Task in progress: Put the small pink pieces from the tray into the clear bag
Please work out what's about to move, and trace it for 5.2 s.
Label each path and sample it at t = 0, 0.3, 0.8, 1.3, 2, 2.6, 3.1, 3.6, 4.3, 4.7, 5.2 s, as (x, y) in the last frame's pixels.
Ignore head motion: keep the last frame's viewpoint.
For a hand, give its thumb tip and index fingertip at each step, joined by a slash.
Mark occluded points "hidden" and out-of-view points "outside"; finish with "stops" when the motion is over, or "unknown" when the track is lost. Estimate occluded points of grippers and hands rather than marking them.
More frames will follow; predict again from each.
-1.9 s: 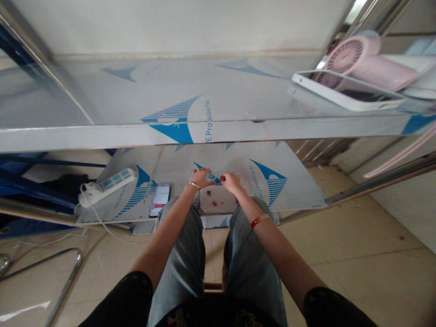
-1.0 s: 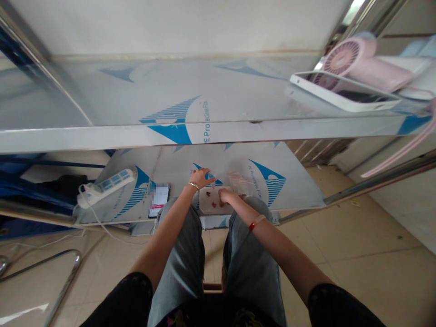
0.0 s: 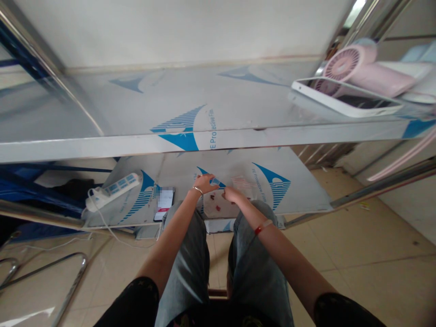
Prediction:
right hand: (222, 196)/(224, 196) (222, 183)/(223, 184) (222, 177)/(223, 178) (219, 210)/(219, 207) (222, 201)/(221, 200) (218, 179)/(219, 176) unknown

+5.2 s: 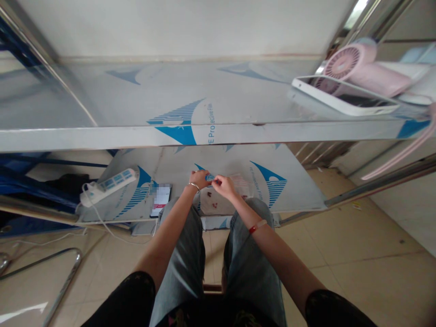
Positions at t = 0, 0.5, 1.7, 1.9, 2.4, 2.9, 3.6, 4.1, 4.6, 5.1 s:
row of small pink pieces: hidden hidden hidden hidden hidden (215, 182) (211, 182) (211, 186) (211, 188) (216, 193)
left hand: (212, 182)/(209, 177) (211, 180)/(207, 175) (213, 182)/(209, 176) (215, 185)/(212, 178) (216, 182)/(211, 177) (217, 179)/(209, 178) (209, 183)/(210, 181) (209, 183)/(211, 184) (209, 185)/(212, 186) (209, 177)/(213, 178)
right hand: (213, 182)/(213, 183) (214, 194)/(208, 195) (220, 187)/(219, 185) (220, 177)/(220, 176) (220, 180)/(217, 174) (215, 182)/(214, 173) (215, 184)/(213, 184) (218, 184)/(215, 184) (215, 184)/(212, 183) (219, 176)/(214, 179)

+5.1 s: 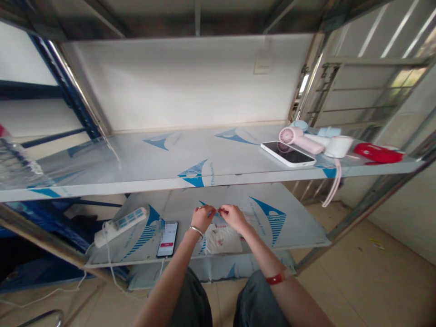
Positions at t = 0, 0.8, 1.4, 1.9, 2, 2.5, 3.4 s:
small clear plastic bag: hidden (221, 215) (228, 202) (228, 200) (228, 200) (228, 201) (226, 204)
row of small pink pieces: (218, 222) (225, 226) stops
left hand: (213, 213)/(216, 215) (216, 213)/(218, 214) (222, 194)/(220, 198) (221, 194)/(221, 198) (221, 195)/(221, 199) (221, 197)/(223, 201) (225, 201)/(226, 203)
right hand: (221, 213)/(217, 215) (227, 210)/(228, 211) (235, 198)/(235, 199) (235, 197)/(236, 198) (235, 196)/(236, 198) (234, 197)/(232, 198) (228, 201)/(228, 203)

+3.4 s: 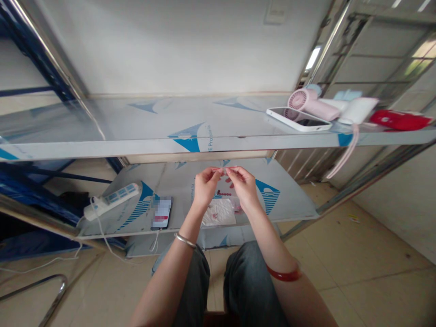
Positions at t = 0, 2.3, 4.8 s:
small clear plastic bag: (224, 173) (210, 181) hidden
left hand: (224, 169)/(224, 172) (216, 181)/(216, 179) unknown
right hand: (227, 168)/(226, 172) (244, 200)/(243, 203) (226, 164)/(246, 144)

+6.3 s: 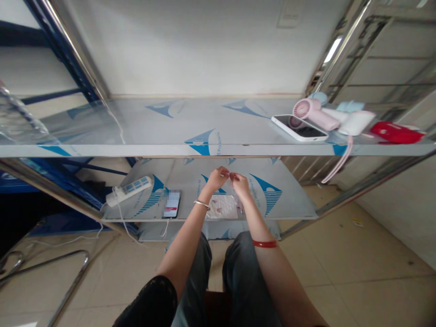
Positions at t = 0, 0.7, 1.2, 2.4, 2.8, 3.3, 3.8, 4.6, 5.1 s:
small clear plastic bag: (228, 175) (223, 185) (220, 185) (221, 186) (221, 187) (220, 186) (217, 188) (215, 191) (217, 194)
left hand: (225, 178)/(229, 174) (224, 185)/(223, 184) (222, 181)/(223, 182) (217, 185)/(218, 187) (217, 185)/(217, 188) (216, 186)/(218, 183) (216, 194)/(213, 187) (216, 196)/(214, 186) (218, 200)/(216, 193)
right hand: (231, 175)/(227, 177) (225, 184)/(222, 186) (222, 179)/(220, 181) (223, 185)/(223, 183) (224, 187)/(220, 186) (219, 193)/(219, 186) (216, 188)/(214, 185) (221, 210)/(219, 210) (221, 211)/(221, 212)

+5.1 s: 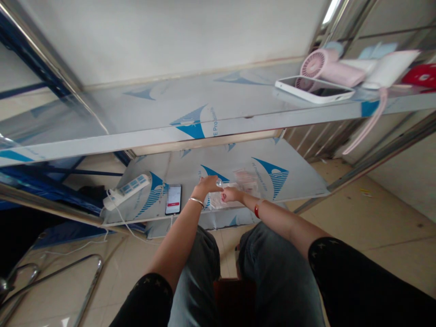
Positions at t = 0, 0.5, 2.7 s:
right hand: (226, 201)/(226, 202) (227, 185)/(228, 187) (220, 178)/(221, 181)

